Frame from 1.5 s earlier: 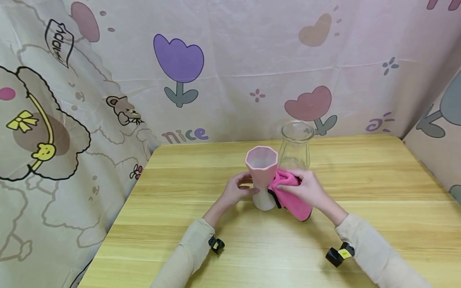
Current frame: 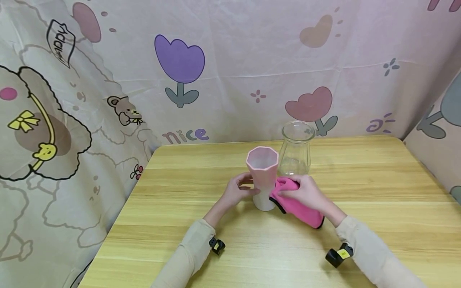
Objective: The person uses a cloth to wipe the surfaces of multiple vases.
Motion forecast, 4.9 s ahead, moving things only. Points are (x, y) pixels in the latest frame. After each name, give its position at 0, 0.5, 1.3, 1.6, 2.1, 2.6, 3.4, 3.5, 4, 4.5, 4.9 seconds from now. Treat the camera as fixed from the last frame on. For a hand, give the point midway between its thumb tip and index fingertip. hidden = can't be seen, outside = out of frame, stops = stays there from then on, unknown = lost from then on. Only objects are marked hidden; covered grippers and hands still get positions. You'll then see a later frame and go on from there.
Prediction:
pink cloth with black trim: (296, 204) (290, 187) (307, 186) (307, 186) (308, 187) (309, 191) (292, 176) (292, 178) (290, 193) (295, 206) (300, 211)
right hand: (274, 187) (280, 169) (302, 166) (302, 166) (304, 167) (303, 171) (282, 159) (280, 162) (275, 177) (271, 190) (271, 198)

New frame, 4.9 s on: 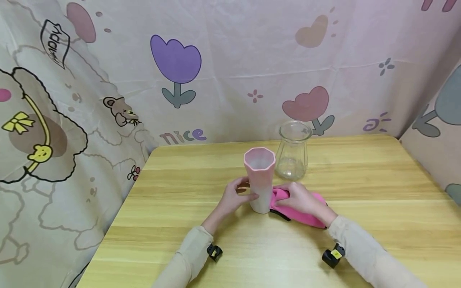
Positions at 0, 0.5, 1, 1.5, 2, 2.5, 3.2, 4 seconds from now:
pink cloth with black trim: (297, 210) (293, 205) (288, 186) (288, 180) (289, 197) (294, 209) (297, 212) (288, 183)
right hand: (269, 198) (270, 189) (277, 169) (278, 163) (270, 180) (268, 192) (269, 196) (278, 164)

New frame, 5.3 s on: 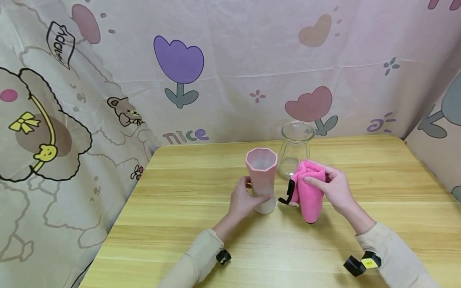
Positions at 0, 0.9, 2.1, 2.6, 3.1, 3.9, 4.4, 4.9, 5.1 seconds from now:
pink cloth with black trim: (308, 190) (305, 193) (289, 194) (292, 208) (293, 208) (287, 184) (288, 179) (287, 197) (289, 202)
left hand: (259, 189) (251, 185) (247, 188) stops
right hand: (303, 170) (298, 173) (268, 177) (266, 193) (267, 192) (277, 164) (278, 161) (268, 179) (266, 183)

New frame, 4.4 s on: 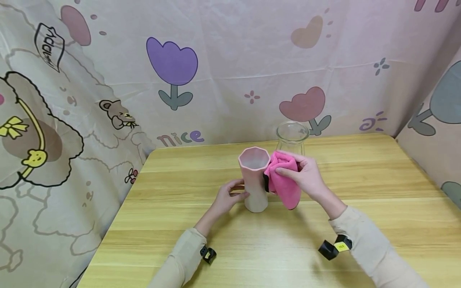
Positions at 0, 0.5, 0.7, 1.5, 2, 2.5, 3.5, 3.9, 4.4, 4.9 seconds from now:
pink cloth with black trim: (284, 179) (283, 197) (285, 202) (287, 205) (281, 191) (283, 182) (297, 188) (297, 191) (292, 181) (286, 185)
right hand: (273, 161) (264, 180) (262, 184) (263, 189) (269, 173) (275, 164) (290, 168) (289, 171) (283, 163) (272, 169)

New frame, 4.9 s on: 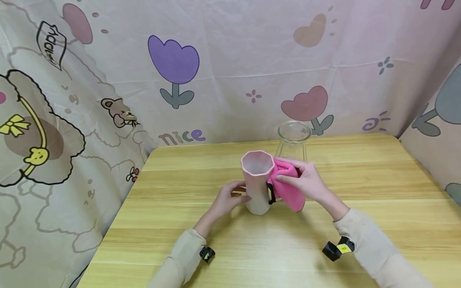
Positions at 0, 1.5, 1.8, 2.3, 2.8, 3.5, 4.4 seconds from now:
pink cloth with black trim: (287, 186) (287, 200) (287, 190) (288, 178) (287, 186) (289, 206) (286, 199)
right hand: (273, 169) (267, 185) (274, 170) (278, 158) (273, 169) (264, 192) (268, 182)

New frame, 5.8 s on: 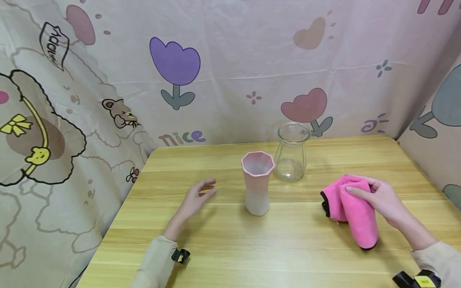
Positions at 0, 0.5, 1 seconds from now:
pink cloth with black trim: (352, 207) (352, 203) (345, 201)
right hand: (344, 182) (340, 175) (332, 173)

